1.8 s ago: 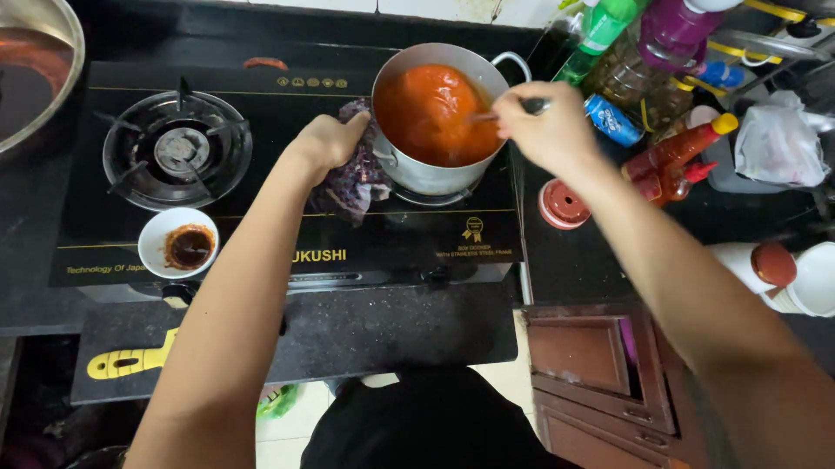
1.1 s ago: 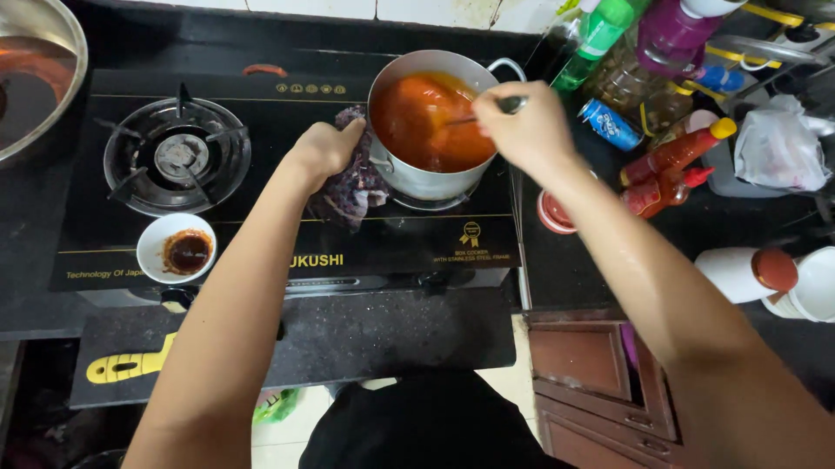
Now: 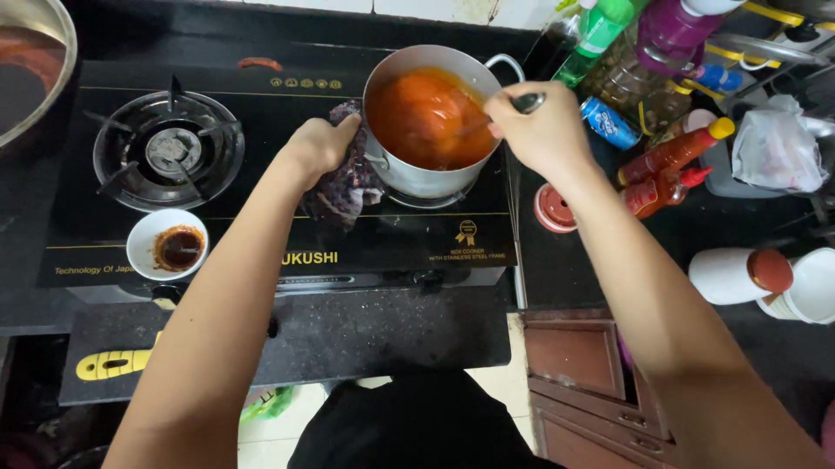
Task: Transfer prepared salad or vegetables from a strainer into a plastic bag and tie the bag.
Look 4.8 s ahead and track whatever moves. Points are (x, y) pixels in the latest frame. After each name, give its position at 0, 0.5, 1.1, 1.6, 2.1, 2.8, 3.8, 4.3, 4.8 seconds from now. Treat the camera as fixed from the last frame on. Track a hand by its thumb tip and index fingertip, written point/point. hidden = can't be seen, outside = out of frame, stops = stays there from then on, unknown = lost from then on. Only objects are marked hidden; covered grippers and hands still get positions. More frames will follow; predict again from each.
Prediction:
metal ladle with black handle: (485, 121) (484, 110) (519, 77) (459, 113) (476, 152) (498, 98) (477, 122) (478, 124) (462, 121)
right hand: (488, 98)/(483, 104) (536, 100)/(520, 105) (541, 146)/(544, 130) (450, 125)/(447, 115) (515, 176)/(489, 175) (517, 128)/(505, 127) (485, 113)/(468, 110) (486, 110)/(471, 110) (476, 108)/(458, 106)

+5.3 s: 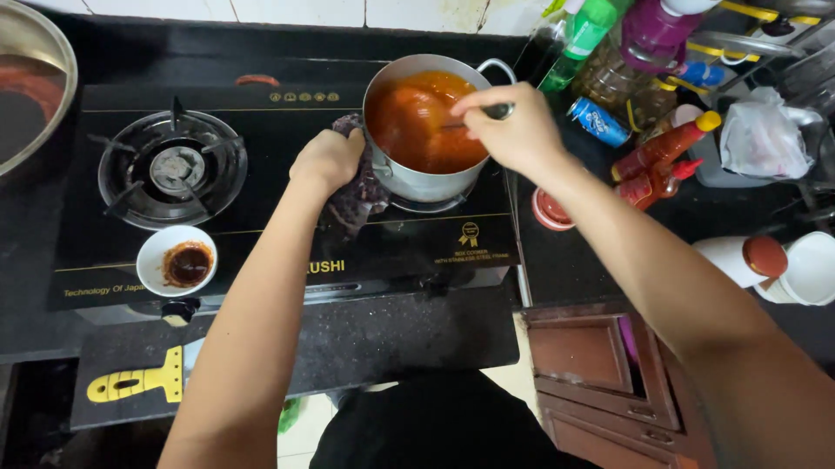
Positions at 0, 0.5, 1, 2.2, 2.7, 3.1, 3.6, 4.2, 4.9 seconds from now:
metal ladle with black handle: (454, 125) (463, 125) (488, 118) (394, 228) hidden hidden hidden hidden hidden
dark purple cloth: (359, 193) (357, 196) (351, 198) (335, 390) (289, 410) stops
left hand: (359, 131)/(344, 155) (357, 133)/(344, 158) (352, 134)/(341, 158) (378, 400)/(331, 391) outside outside unknown
right hand: (471, 113)/(455, 113) (491, 131)/(477, 129) (506, 195)/(504, 188) (412, 440)/(417, 398) outside outside outside outside outside

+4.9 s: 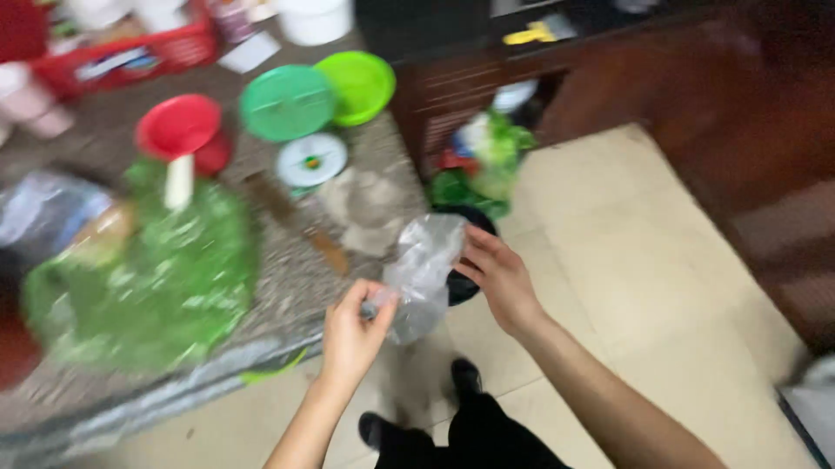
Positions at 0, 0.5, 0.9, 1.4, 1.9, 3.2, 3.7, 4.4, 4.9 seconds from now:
clear plastic bag: (421, 276) outside outside outside outside outside outside outside outside
left hand: (399, 298)/(393, 284) (754, 306)/(730, 318) outside outside outside outside outside outside outside
right hand: (470, 252)/(467, 228) (763, 370)/(812, 351) outside outside outside outside outside outside outside

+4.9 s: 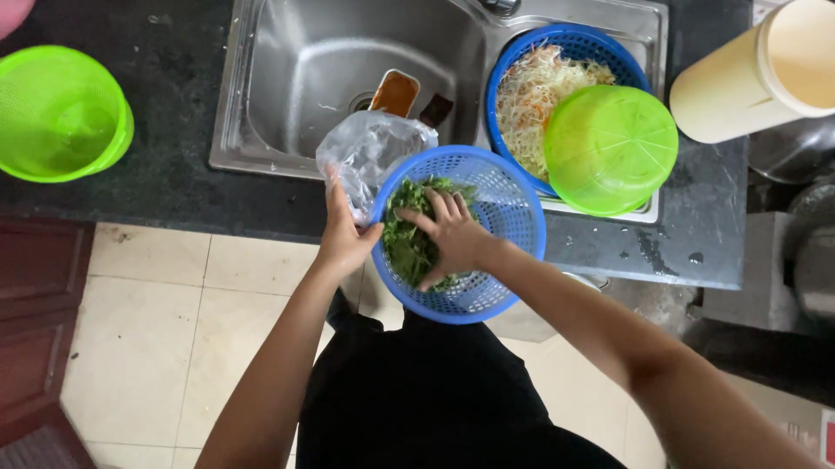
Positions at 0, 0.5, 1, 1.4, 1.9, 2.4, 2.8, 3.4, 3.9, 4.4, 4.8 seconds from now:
clear plastic bag: (368, 154) (377, 155) (332, 162) (402, 96) (442, 158) (465, 186) (470, 212) (472, 214) (480, 212) (435, 156) (305, 178)
large bunch of leafy greens: (420, 231) (429, 228) (501, 216) (529, 208) (488, 205) (483, 203) (460, 211) (455, 209) (470, 214) (426, 150) (315, 175)
left hand: (378, 225)/(327, 169) (380, 225)/(335, 160) (339, 176)/(321, 123) (408, 129)/(472, 65) (419, 209)/(497, 153) (438, 251)/(464, 187) (429, 220)/(426, 146) (439, 225)/(422, 193) (455, 226)/(439, 175) (379, 156)/(348, 88) (312, 165)/(294, 118)
right hand: (426, 294)/(396, 210) (433, 247)/(400, 217) (497, 210)/(492, 190) (531, 208)/(518, 176) (484, 205)/(483, 184) (490, 169)/(476, 170) (455, 210)/(495, 172) (461, 198)/(460, 184) (449, 187)/(468, 188) (542, 149)/(541, 153) (406, 249)/(403, 219)

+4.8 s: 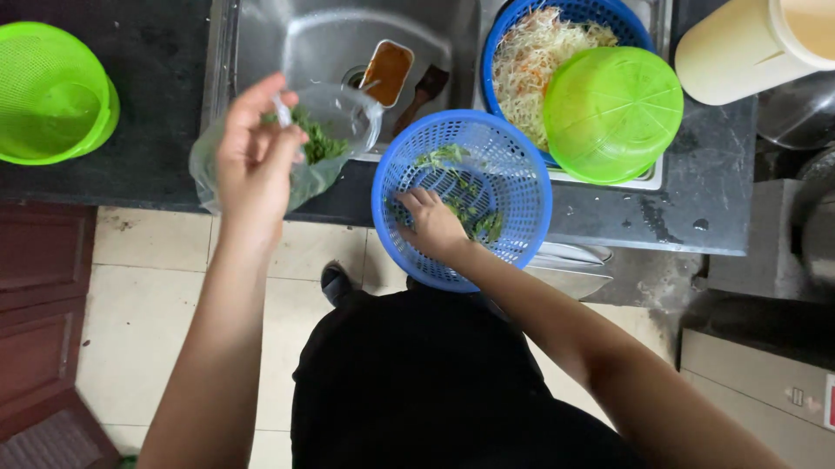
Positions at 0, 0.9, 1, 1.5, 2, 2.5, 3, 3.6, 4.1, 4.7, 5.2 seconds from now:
clear plastic bag: (290, 146) (311, 182) (311, 182) (312, 181) (311, 180) (314, 179) (309, 181) (307, 181) stops
large bunch of leafy greens: (300, 143) (306, 188) (305, 189) (307, 187) (305, 186) (308, 185) (304, 187) (301, 186) stops
small clump of green leaves: (467, 215) (462, 232) (455, 235) (453, 237) (450, 229) (444, 238) (447, 229) (456, 234) (456, 240) (407, 229) (405, 221)
left hand: (297, 133)/(277, 80) (382, 196)/(376, 172) (381, 197)/(375, 172) (384, 203)/(381, 179) (384, 199)/(382, 174) (388, 199)/(386, 174) (385, 199)/(383, 174) (388, 196)/(386, 169) (389, 194)/(387, 167) (386, 193)/(382, 167) (383, 189)/(380, 163)
right hand: (400, 228)/(397, 196) (421, 195)/(428, 193) (448, 178)/(455, 174) (430, 170)/(455, 156) (473, 211)/(475, 202) (453, 257)/(439, 226) (462, 250)/(458, 195) (485, 228)/(474, 218) (478, 249)/(476, 227) (423, 242)/(420, 244) (420, 228)/(411, 217)

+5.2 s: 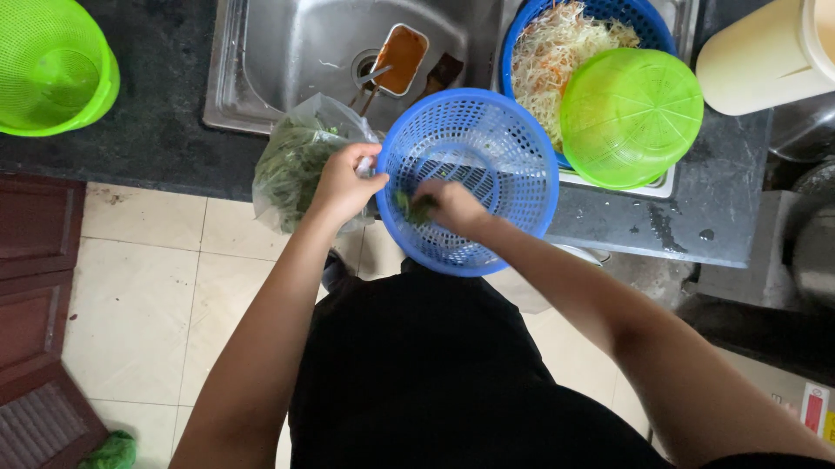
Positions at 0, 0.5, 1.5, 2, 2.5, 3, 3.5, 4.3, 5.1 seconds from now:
clear plastic bag: (304, 163) (310, 162) (289, 151) (279, 140) (268, 144) (257, 144) (236, 128) (290, 202) (109, 252)
light blue plastic strainer: (467, 182) (451, 152) stops
large bunch of leafy greens: (299, 168) (323, 160) (289, 138) (279, 133) (259, 142) (256, 138) (229, 115) (291, 215) (104, 243)
small clump of green leaves: (417, 207) (453, 187) (440, 183) (427, 111) (254, 134) hidden hidden hidden hidden
left hand: (385, 177)/(381, 149) (308, 170)/(307, 142) (266, 175)/(226, 145) (244, 193)/(257, 177) (246, 196)/(251, 185) (266, 201)/(259, 189) (158, 146)/(160, 146) (297, 182)/(282, 137) (171, 279)/(158, 267)
right hand: (423, 216)/(413, 205) (449, 190)/(454, 169) (450, 180)/(445, 172) (426, 121)/(430, 106) (279, 173)/(235, 129) (263, 113)/(241, 103) (293, 68)/(282, 40) (256, 184)/(236, 162) (185, 258)/(131, 249)

